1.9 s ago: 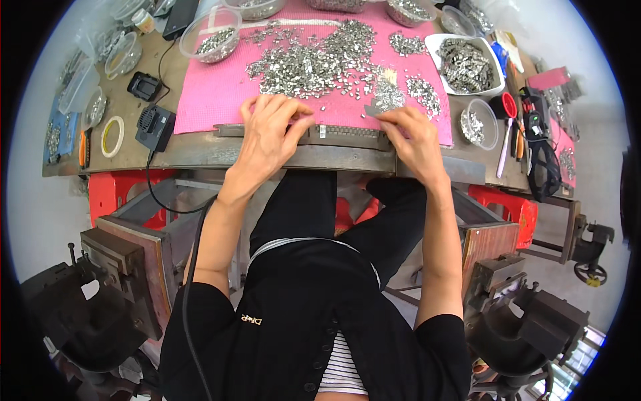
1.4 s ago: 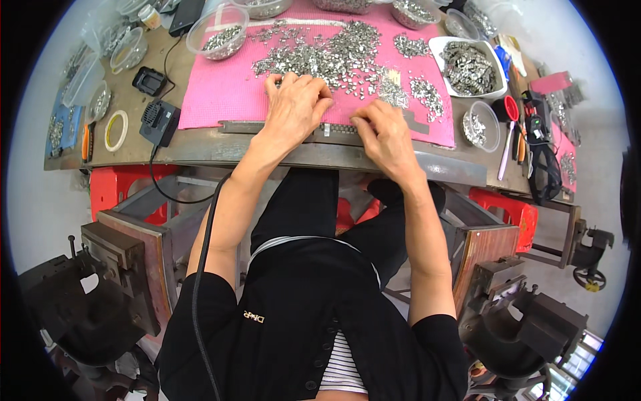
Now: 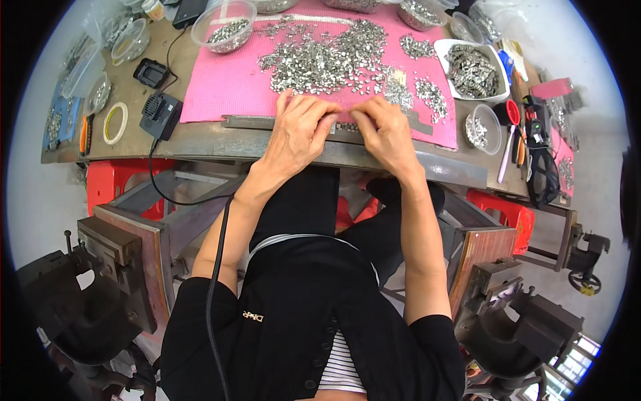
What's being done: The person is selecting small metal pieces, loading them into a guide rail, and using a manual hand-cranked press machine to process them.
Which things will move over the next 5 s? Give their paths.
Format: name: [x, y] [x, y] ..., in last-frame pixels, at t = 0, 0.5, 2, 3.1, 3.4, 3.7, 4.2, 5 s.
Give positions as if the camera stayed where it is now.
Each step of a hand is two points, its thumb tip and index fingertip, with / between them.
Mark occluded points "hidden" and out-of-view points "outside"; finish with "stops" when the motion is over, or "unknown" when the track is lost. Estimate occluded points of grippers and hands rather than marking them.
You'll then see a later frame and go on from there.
left hand: [333, 119]/[336, 110] [336, 117]/[355, 95] [340, 127]/[340, 118] [349, 109]/[356, 90] [330, 106]/[333, 100] [346, 100]/[344, 93] [346, 103]/[342, 99] [362, 130]/[358, 122]
right hand: [357, 114]/[355, 108] [371, 119]/[363, 101] [366, 123]/[366, 114] [370, 97]/[371, 84] [381, 108]/[379, 103] [374, 112]/[373, 105] [370, 105]/[375, 102] [379, 132]/[382, 126]

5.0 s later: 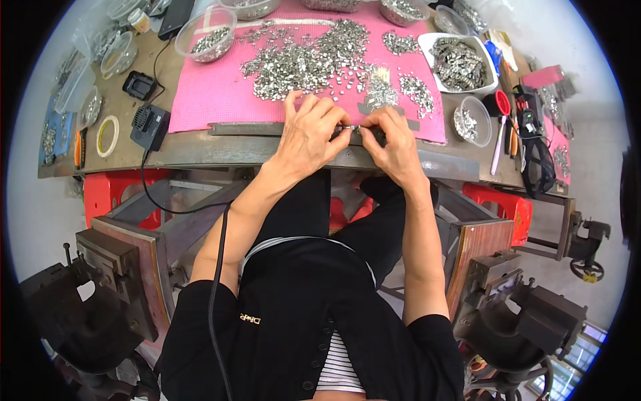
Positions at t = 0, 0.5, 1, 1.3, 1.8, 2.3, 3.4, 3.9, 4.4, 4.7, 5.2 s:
slotted metal guide rail: [280, 129] [280, 129] [280, 129] [280, 129] [280, 129] [306, 132] [363, 139] [342, 143] [335, 138] stops
left hand: [346, 130]/[342, 122] [328, 102]/[331, 99] [333, 99]/[331, 95] [340, 115]/[338, 110] [346, 128]/[347, 122] [347, 133]/[348, 118] [351, 150]/[362, 125] [331, 148]/[336, 131] [337, 147]/[334, 122] [337, 146]/[335, 125] [336, 143]/[334, 119]
right hand: [364, 131]/[367, 125] [362, 132]/[364, 124] [355, 91]/[358, 88] [367, 109]/[370, 108] [367, 129]/[369, 124] [370, 129]/[369, 125] [390, 130]/[395, 119] [374, 156]/[376, 156] [418, 53]/[421, 53] [416, 58]/[418, 59] [381, 122]/[390, 120]

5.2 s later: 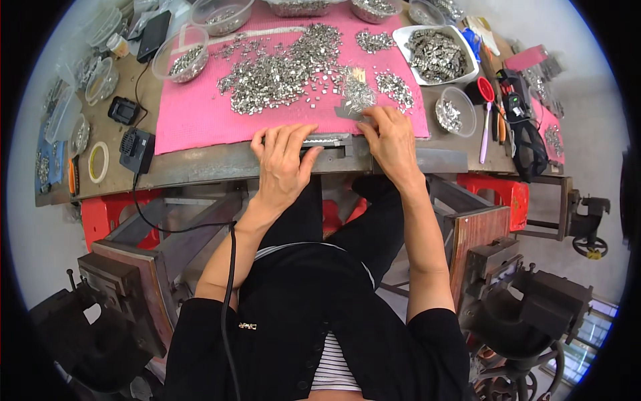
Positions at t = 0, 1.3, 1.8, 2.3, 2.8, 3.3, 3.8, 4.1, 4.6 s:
slotted metal guide rail: [317, 141] [305, 139] [302, 144] stops
left hand: [318, 149]/[313, 126] [319, 143]/[313, 116] [319, 49]/[319, 37] [323, 46]/[321, 42] [307, 107]/[304, 101] [300, 111]/[297, 109] [301, 105]/[298, 102] [319, 131]/[317, 126] [325, 138]/[324, 133]
right hand: [362, 122]/[370, 120] [345, 151]/[344, 143] [340, 54]/[342, 50] [345, 54]/[349, 53] [341, 99]/[343, 95] [339, 139]/[341, 132] [342, 115]/[342, 111] [334, 105]/[336, 101] [330, 111]/[332, 106]

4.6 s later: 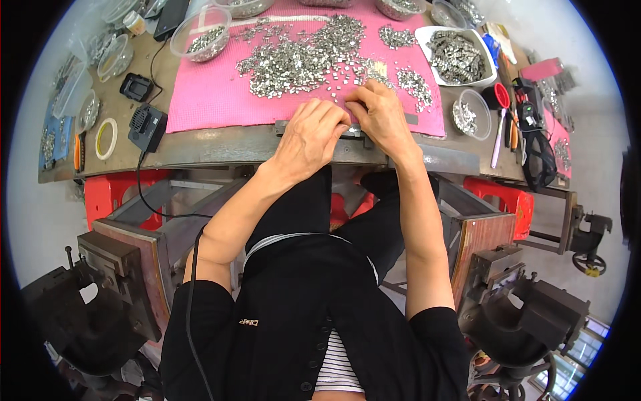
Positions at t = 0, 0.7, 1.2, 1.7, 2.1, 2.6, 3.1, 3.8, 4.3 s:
left hand: [343, 128]/[343, 122] [339, 94]/[335, 90] [351, 54]/[351, 48] [364, 97]/[362, 93] [359, 94]/[361, 89] [359, 100]/[358, 94] [357, 101]/[356, 96] [340, 116]/[336, 112] [338, 125]/[335, 120]
right hand: [350, 102]/[352, 97] [349, 128]/[352, 124] [346, 135]/[345, 127] [381, 118]/[382, 110] [369, 109]/[372, 102] [371, 104]/[372, 100] [361, 128]/[365, 124] [359, 128]/[364, 124] [371, 133]/[370, 123]

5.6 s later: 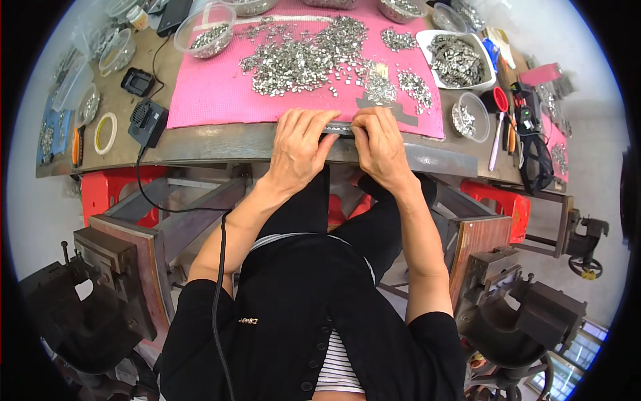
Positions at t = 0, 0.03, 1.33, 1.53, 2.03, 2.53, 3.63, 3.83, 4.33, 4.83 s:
left hand: [332, 136]/[337, 111] [333, 136]/[337, 111] [263, 63]/[268, 46] [270, 53]/[275, 41] [300, 82]/[302, 77] [299, 90]/[301, 84] [272, 104]/[273, 98] [274, 106]/[272, 100] [271, 107]/[270, 101] [304, 122]/[302, 117]
right hand: [356, 128]/[359, 123] [357, 127]/[359, 122] [299, 45]/[298, 41] [293, 39]/[291, 39] [347, 89]/[347, 87] [349, 102]/[349, 96] [325, 129]/[325, 123] [327, 115]/[325, 108] [330, 98]/[333, 94] [329, 103]/[332, 99]

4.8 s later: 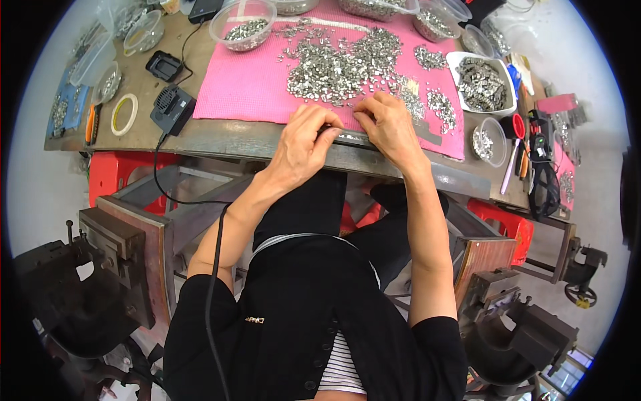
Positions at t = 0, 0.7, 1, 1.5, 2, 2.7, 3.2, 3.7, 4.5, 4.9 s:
left hand: [334, 129]/[333, 124] [337, 137]/[339, 131] [323, 112]/[319, 107] [332, 110]/[328, 105] [334, 112]/[335, 105] [350, 137]/[352, 129] [349, 137]/[350, 129] [351, 138]/[353, 131] [325, 99]/[324, 93] [324, 103]/[325, 98]
right hand: [358, 113]/[361, 109] [361, 134]/[365, 130] [356, 138]/[360, 134] [347, 102]/[357, 100] [347, 102]/[354, 98] [365, 137]/[369, 132] [363, 138]/[367, 132] [363, 142]/[365, 137] [349, 97]/[351, 95] [360, 108]/[364, 106]

